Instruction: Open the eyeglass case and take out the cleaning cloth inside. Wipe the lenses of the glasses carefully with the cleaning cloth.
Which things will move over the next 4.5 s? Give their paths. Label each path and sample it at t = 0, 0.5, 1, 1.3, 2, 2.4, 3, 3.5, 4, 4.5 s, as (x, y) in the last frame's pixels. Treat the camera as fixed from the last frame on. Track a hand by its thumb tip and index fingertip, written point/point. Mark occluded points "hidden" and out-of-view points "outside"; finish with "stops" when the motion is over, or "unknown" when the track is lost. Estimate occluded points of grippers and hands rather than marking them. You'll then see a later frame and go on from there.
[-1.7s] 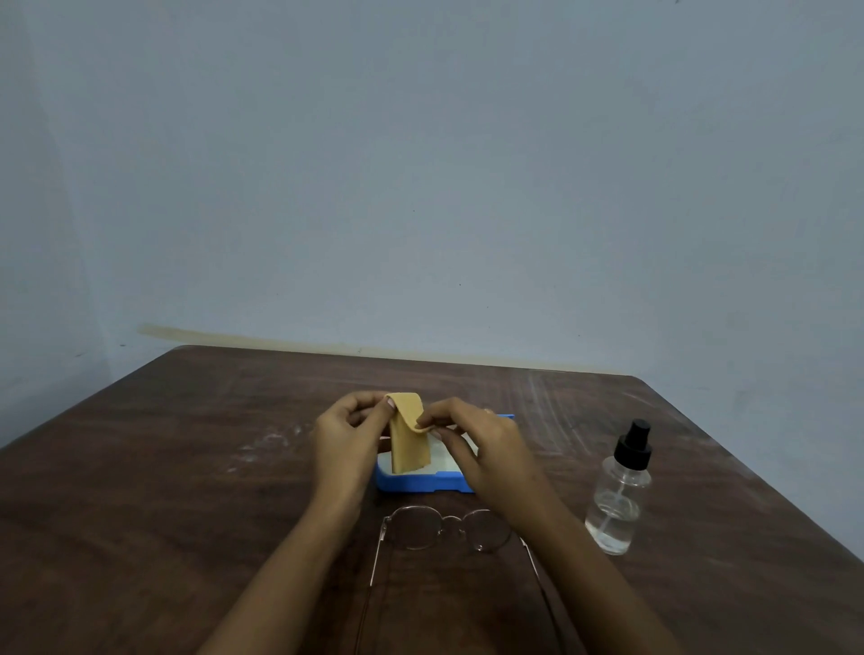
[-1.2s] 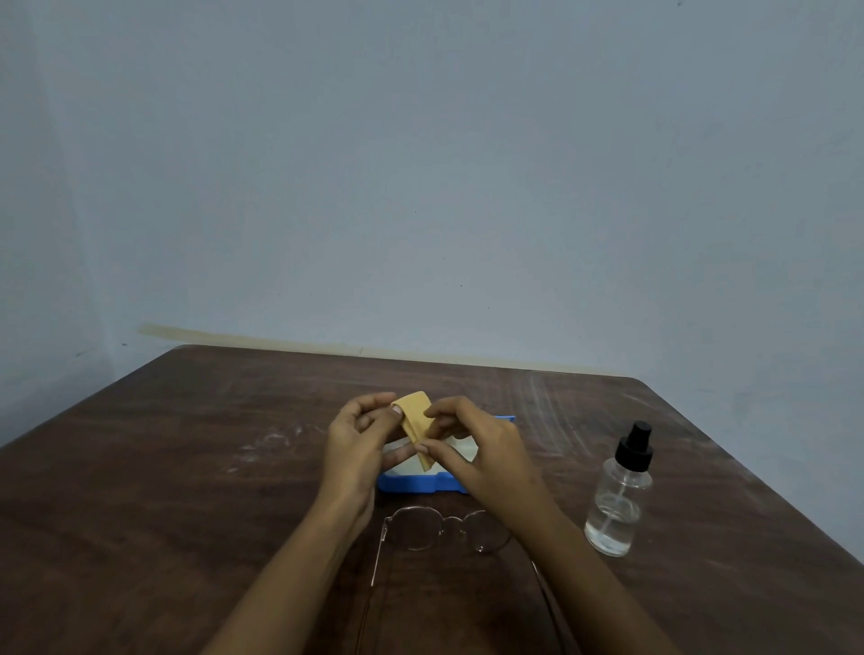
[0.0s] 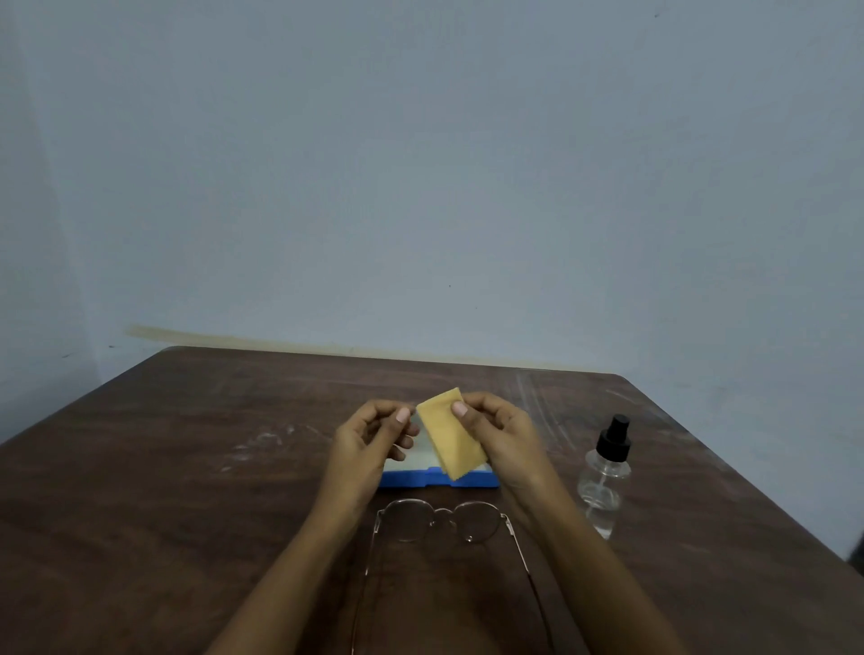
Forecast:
yellow cleaning cloth: (451, 434) (527, 481) (541, 521) (538, 521) (548, 511) (475, 531) (396, 493) (394, 485) (396, 496) (395, 504)
round metal-frame eyeglasses: (443, 520) (443, 520) (440, 519) (438, 516) (434, 512) (431, 497) (438, 476) (443, 498) (436, 501) (432, 497)
left hand: (404, 414)/(413, 415) (370, 489)/(388, 470) (367, 543)/(391, 510) (371, 532)/(385, 521) (377, 503)/(364, 513) (377, 497)/(361, 506) (377, 489)/(368, 499) (364, 498)/(370, 511) (372, 489)/(359, 511) (359, 493)/(363, 513)
right hand: (456, 405)/(450, 406) (531, 449)/(522, 447) (536, 489)/(530, 489) (535, 490)/(529, 490) (552, 478)/(539, 480) (473, 503)/(467, 511) (385, 501)/(394, 504) (399, 517)/(398, 503) (387, 539)/(372, 513) (390, 553)/(383, 539)

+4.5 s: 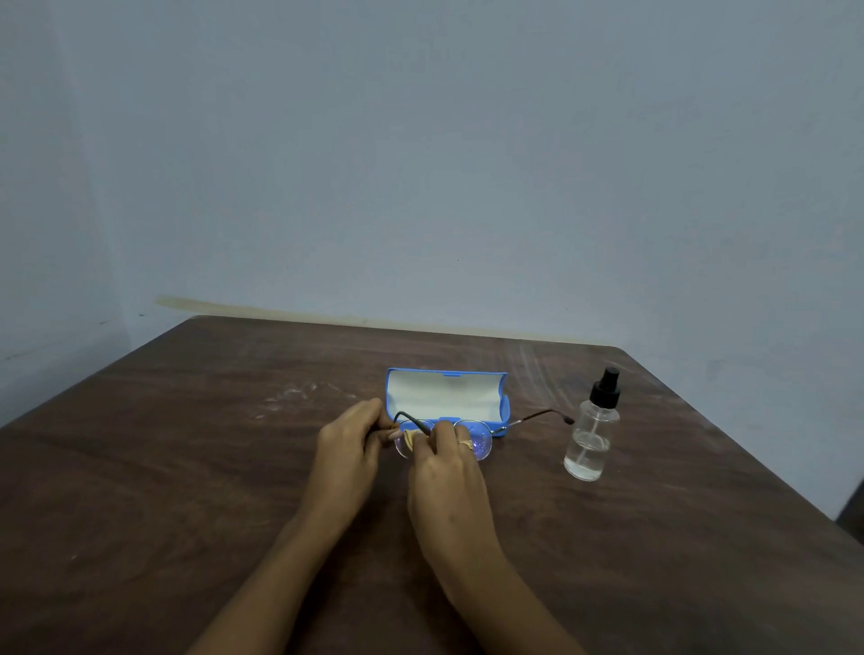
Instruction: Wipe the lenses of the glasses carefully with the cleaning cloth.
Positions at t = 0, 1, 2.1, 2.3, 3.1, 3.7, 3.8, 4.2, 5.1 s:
yellow cleaning cloth: (412, 440) (418, 436) (467, 412) (464, 415) (462, 431) (455, 430) (453, 433) (466, 429) (469, 436)
round metal-frame eyeglasses: (444, 436) (445, 433) (431, 420) (439, 426) (428, 425) (425, 428) (422, 430) (433, 428) (426, 432)
left hand: (382, 429)/(386, 441) (377, 429)/(382, 437) (368, 418)/(364, 433) (364, 425)/(373, 433) (352, 425)/(362, 432) (362, 418)/(357, 429) (355, 420)/(355, 428) (370, 422)/(360, 435) (358, 424)/(357, 433)
right hand: (408, 479)/(402, 469) (397, 484)/(393, 466) (475, 437)/(472, 408) (460, 449)/(464, 418) (454, 474)/(451, 452) (458, 443)/(446, 433) (463, 447)/(448, 433) (473, 464)/(460, 436) (488, 467)/(459, 451)

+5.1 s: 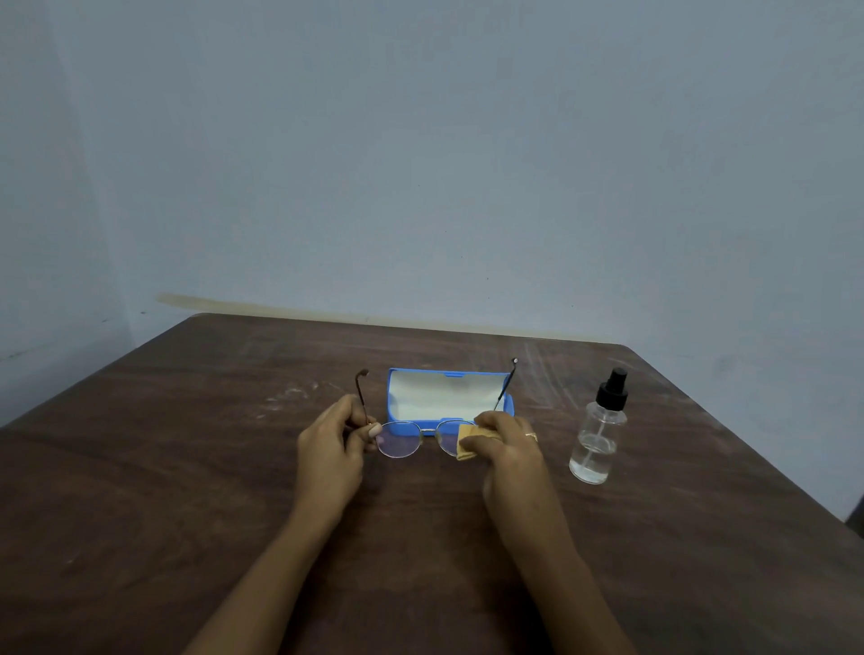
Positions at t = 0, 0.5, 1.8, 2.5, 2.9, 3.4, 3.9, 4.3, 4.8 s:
yellow cleaning cloth: (471, 439) (505, 424) (384, 370) (402, 384) (392, 380) (381, 396) (401, 383) (381, 394) (387, 398)
round metal-frame eyeglasses: (428, 435) (420, 411) (407, 360) (402, 362) (414, 365) (393, 357) (415, 369) (403, 364) (397, 361)
left hand: (358, 426)/(357, 436) (361, 414)/(358, 424) (367, 410)/(375, 405) (361, 412)/(368, 405) (370, 410)/(373, 411) (357, 414)/(360, 404) (371, 411)/(372, 413) (363, 414)/(367, 408) (358, 412)/(361, 403)
right hand: (491, 472)/(461, 454) (524, 422)/(504, 403) (393, 389)/(384, 352) (408, 399)/(399, 376) (401, 395)/(389, 368) (392, 417)/(378, 387) (411, 406)/(397, 373) (389, 414)/(375, 384) (395, 415)/(384, 388)

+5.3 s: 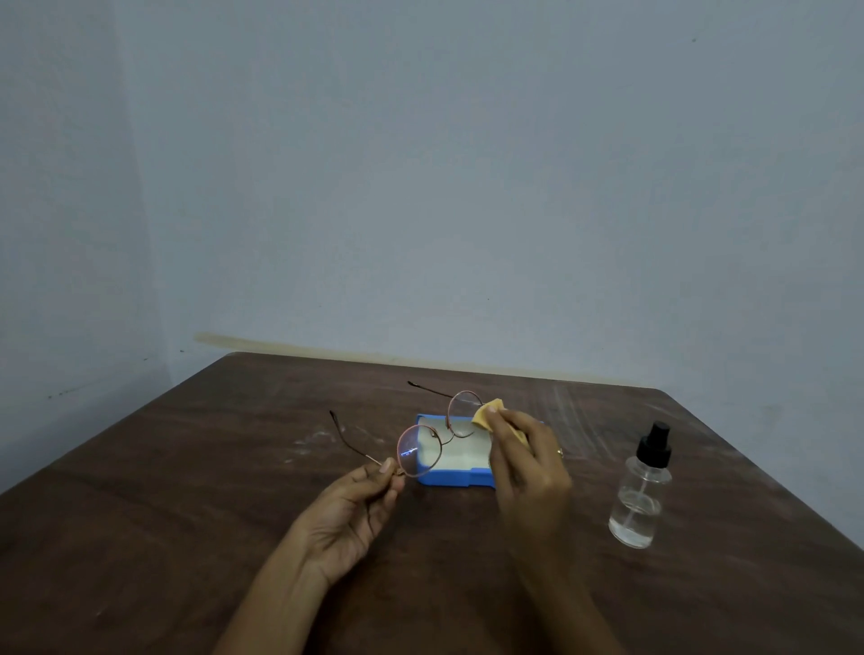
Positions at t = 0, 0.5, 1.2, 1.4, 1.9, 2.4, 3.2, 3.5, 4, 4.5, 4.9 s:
yellow cleaning cloth: (491, 415) (487, 414) (471, 430) (486, 422) (489, 418) (487, 421) (468, 427) (485, 426) (485, 423) (465, 432) (483, 426)
round metal-frame eyeglasses: (444, 432) (457, 446) (440, 418) (448, 429) (463, 450) (457, 440) (452, 435) (457, 444) (460, 454) (450, 436) (452, 440)
left hand: (395, 470)/(403, 465) (405, 478)/(408, 479) (408, 475)/(404, 466) (398, 470)/(402, 468) (408, 479)/(410, 478) (409, 480)/(406, 476) (399, 475)/(402, 471) (407, 480)/(406, 478) (409, 486)/(405, 485) (413, 483)/(405, 475) (403, 478)/(403, 476)
right hand: (497, 437)/(495, 402) (491, 439)/(487, 404) (479, 452)/(470, 421) (494, 443)/(487, 411) (488, 444)/(487, 408) (490, 441)/(487, 412) (478, 447)/(470, 416) (495, 443)/(487, 415) (485, 444)/(484, 412) (473, 452)/(466, 422) (489, 446)/(485, 418)

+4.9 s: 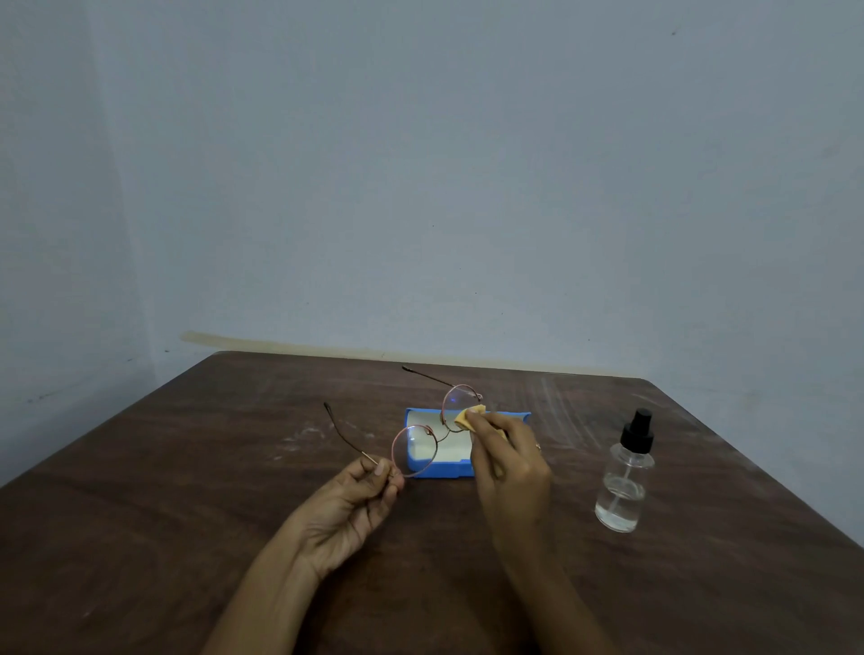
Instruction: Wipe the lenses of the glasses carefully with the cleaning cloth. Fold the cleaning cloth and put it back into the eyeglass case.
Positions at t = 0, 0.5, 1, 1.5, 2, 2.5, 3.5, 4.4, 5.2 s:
yellow cleaning cloth: (471, 416) (487, 411) (478, 424) (465, 441) (458, 459) (411, 451) (506, 520) (607, 587) (612, 617)
round metal-frame eyeglasses: (440, 431) (444, 451) (440, 452) (435, 454) (420, 457) (435, 454) (447, 471) (461, 493) (467, 495)
left hand: (392, 469)/(393, 467) (390, 469)/(388, 473) (373, 454)/(382, 469) (361, 458)/(378, 460) (345, 457)/(356, 460) (365, 462)/(374, 466) (380, 465)/(376, 476) (401, 472)/(388, 487) (404, 474)/(390, 488)
right hand: (477, 436)/(472, 408) (493, 421)/(486, 395) (490, 447)/(475, 422) (469, 474)/(456, 447) (466, 480)/(453, 473) (425, 465)/(407, 444) (494, 481)/(482, 474) (598, 523)/(607, 513) (530, 480)/(534, 468)

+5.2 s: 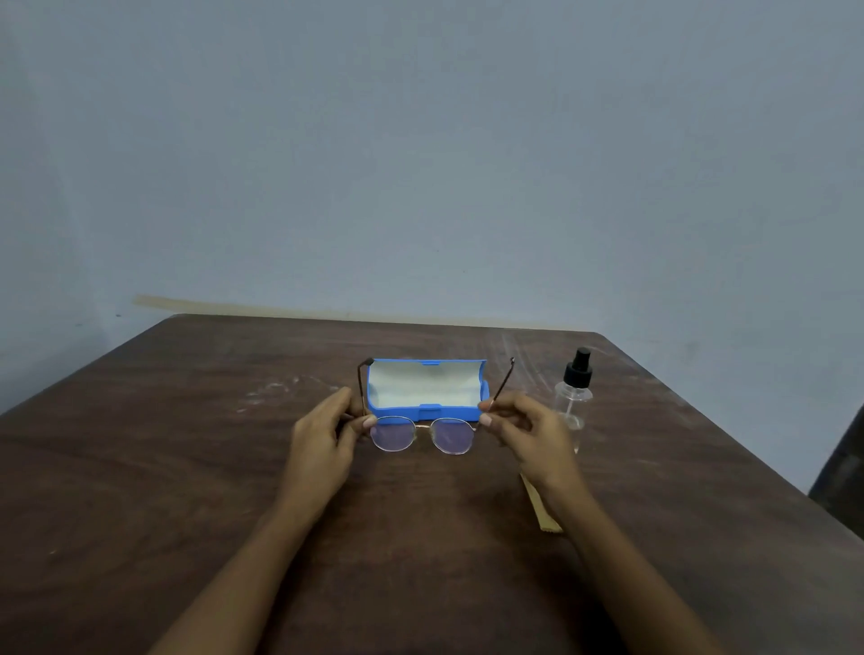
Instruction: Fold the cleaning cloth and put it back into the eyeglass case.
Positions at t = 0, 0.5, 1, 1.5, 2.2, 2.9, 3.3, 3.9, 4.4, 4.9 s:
left hand: (364, 415)/(350, 428) (376, 416)/(379, 413) (379, 420)/(383, 404) (375, 416)/(386, 391) (368, 421)/(374, 416) (368, 428)/(372, 420) (369, 436)/(370, 439) (370, 443)/(370, 447) stops
right hand: (481, 416)/(484, 403) (479, 421)/(481, 402) (478, 429)/(462, 417) (484, 433)/(468, 429) (476, 433)/(475, 411) (475, 440)/(473, 427) (474, 439)/(470, 436) (477, 447)/(470, 441) stops

